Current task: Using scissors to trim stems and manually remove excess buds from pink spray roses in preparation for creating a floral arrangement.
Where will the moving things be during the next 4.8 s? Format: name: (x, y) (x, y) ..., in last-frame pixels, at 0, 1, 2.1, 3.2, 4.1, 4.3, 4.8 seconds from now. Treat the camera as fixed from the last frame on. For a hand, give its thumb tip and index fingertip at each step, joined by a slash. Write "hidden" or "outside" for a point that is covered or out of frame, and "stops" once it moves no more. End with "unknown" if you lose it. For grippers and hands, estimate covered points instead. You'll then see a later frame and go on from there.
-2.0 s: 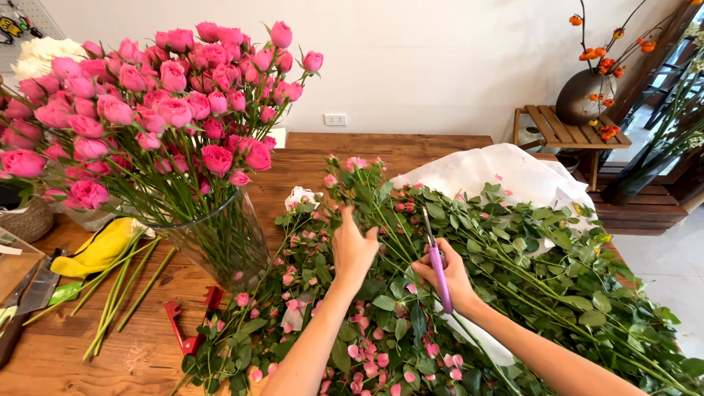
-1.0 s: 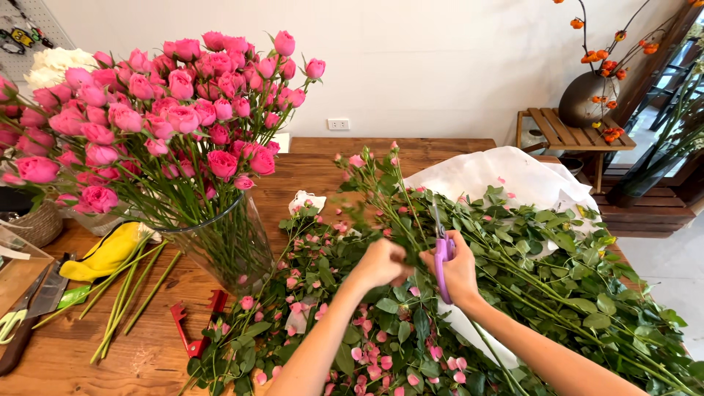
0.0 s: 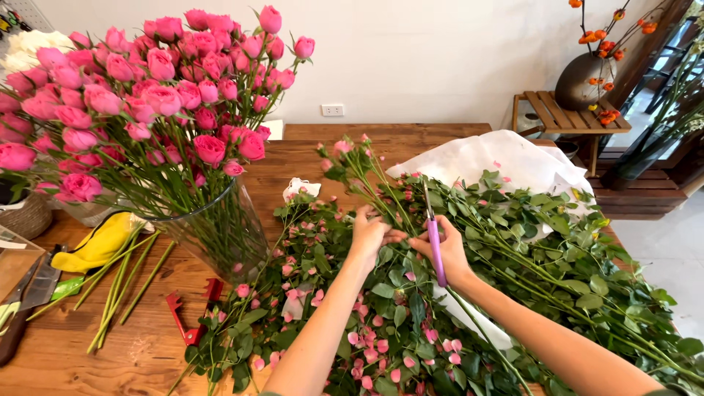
pink spray rose stem: (396, 218) (409, 217) (404, 206) (356, 196) (363, 210) (371, 212) (382, 217)
left hand: (388, 226)/(378, 209) (388, 243)/(385, 230) (401, 216)/(397, 203) (353, 215)/(353, 203) (354, 239)/(350, 227) (360, 241)/(358, 229) (369, 236)/(367, 227)
right hand: (409, 243)/(423, 229) (421, 245)/(436, 231) (419, 241)/(438, 228) (433, 227)/(433, 239) (409, 243)/(430, 237) (411, 245)/(440, 223) (427, 239)/(438, 246)

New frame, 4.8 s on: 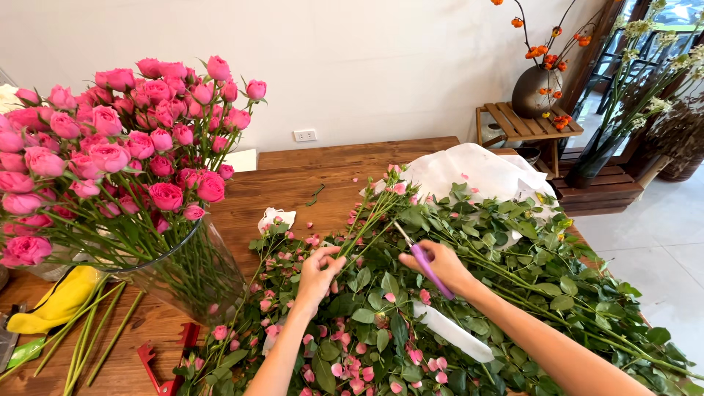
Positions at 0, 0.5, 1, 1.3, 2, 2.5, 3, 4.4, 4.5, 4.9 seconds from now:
pink spray rose stem: (354, 241) (362, 238) (363, 238) (365, 236) (369, 239) (370, 239) (365, 237) (374, 234) stops
left hand: (343, 261)/(341, 252) (343, 260)/(343, 250) (345, 259)/(345, 249) (348, 260)/(346, 248) (357, 256)/(356, 246) (359, 255)/(357, 247) (349, 258)/(347, 256) (358, 256)/(357, 253) (359, 257)/(358, 253) (356, 251)/(354, 249)
right hand: (400, 258)/(413, 263) (399, 252)/(429, 241) (406, 260)/(428, 264) (426, 226)/(409, 262) (426, 219)/(406, 257) (429, 222)/(403, 260) (429, 234)/(410, 270) (440, 218)/(406, 245) (440, 216)/(405, 244) (442, 221)/(411, 249)

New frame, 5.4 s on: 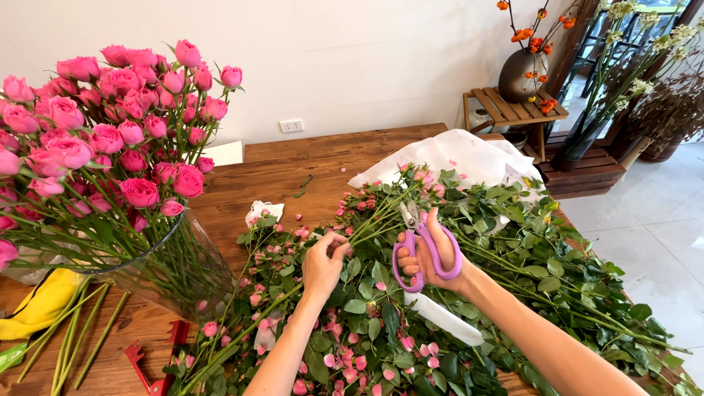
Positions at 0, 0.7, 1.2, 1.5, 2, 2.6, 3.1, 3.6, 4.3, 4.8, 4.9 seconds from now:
purple-handled scissors: (420, 240) (421, 233) (424, 236) (426, 240) (429, 241) (432, 235) (440, 238) (427, 233) (431, 229) stops
right hand: (436, 208)/(399, 240) (433, 203)/(400, 235) (436, 206)/(402, 240) (442, 210)/(404, 243) (442, 208)/(406, 244) (432, 211)/(411, 238) (454, 210)/(418, 239) (441, 203)/(408, 234) (449, 201)/(412, 231) stops

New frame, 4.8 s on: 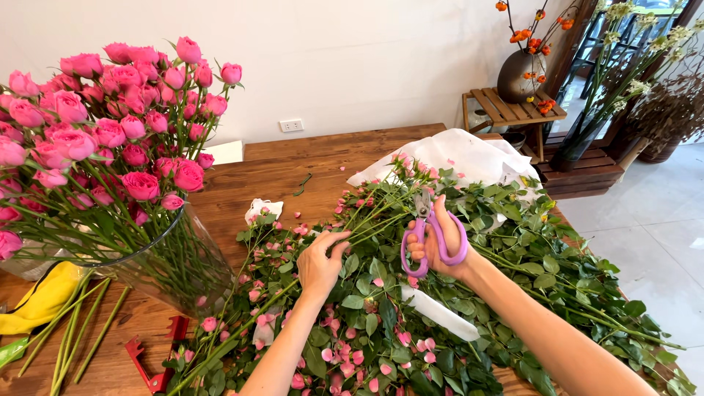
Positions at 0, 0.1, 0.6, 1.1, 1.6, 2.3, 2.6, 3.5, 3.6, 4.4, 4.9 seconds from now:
purple-handled scissors: (429, 225) (430, 225) (431, 232) (439, 234) (444, 236) (448, 226) (445, 231) (396, 240) (397, 242) (420, 241) (408, 239)
pink spray rose stem: (365, 229) (365, 228) (366, 228) (367, 233) (368, 233) (360, 227) (358, 225) (350, 219) stops
left hand: (345, 242)/(349, 236) (348, 241)/(350, 235) (345, 241)/(349, 235) (350, 248)/(353, 240) (351, 250)/(355, 241) (343, 249)/(352, 247) (344, 247)/(352, 245) (335, 239)/(339, 235) (330, 237)/(338, 233) (327, 243)/(333, 241) (334, 243)/(337, 240)
right hand: (442, 197)/(410, 226) (443, 193)/(410, 224) (438, 200)/(412, 229) (452, 200)/(416, 236) (459, 202)/(422, 240) (450, 203)/(430, 225) (439, 212)/(420, 224) (401, 213)/(375, 241) (401, 216)/(376, 245) (414, 216)/(401, 245) (409, 209)/(388, 243)

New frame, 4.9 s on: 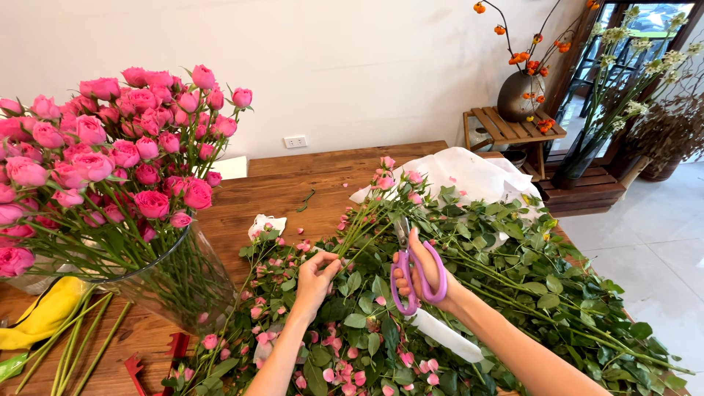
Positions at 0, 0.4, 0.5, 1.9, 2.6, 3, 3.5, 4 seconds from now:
purple-handled scissors: (412, 259) (415, 258) (417, 258) (441, 241) (427, 250) (434, 235) (435, 238) (426, 247)
right hand: (413, 230)/(393, 263) (423, 229)/(396, 258) (434, 227)/(397, 256) (457, 212)/(422, 233) (426, 225)/(404, 255) (404, 244)/(432, 236) (404, 248)/(437, 233) (433, 216)/(402, 251)

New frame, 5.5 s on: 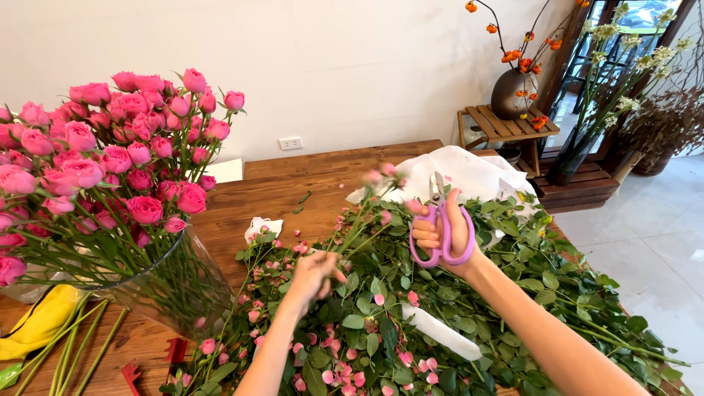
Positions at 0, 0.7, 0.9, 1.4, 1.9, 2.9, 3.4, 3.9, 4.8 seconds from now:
purple-handled scissors: (441, 217) (419, 238) (409, 233) (408, 235) (415, 239) (402, 257) (425, 240) (423, 242) (375, 274)
pink spray rose stem: (349, 241) (345, 233) (352, 233) (355, 235) (353, 237) (365, 233) (348, 236) (349, 239) (347, 268)
left hand: (334, 259)/(341, 259) (331, 251)/(335, 245) (336, 253)/(338, 244) (341, 254)/(343, 245) (338, 257)/(342, 250) (349, 256)/(354, 249) (341, 260)/(339, 254) (336, 250)/(348, 258) (297, 237)/(303, 236)
right hand: (455, 186)/(423, 212) (429, 209)/(397, 243) (417, 205)/(386, 237) (417, 204)/(390, 236) (419, 210)/(395, 243) (392, 228)/(384, 261) (421, 217)/(410, 239) (403, 233)/(404, 245) (348, 289)/(362, 274)

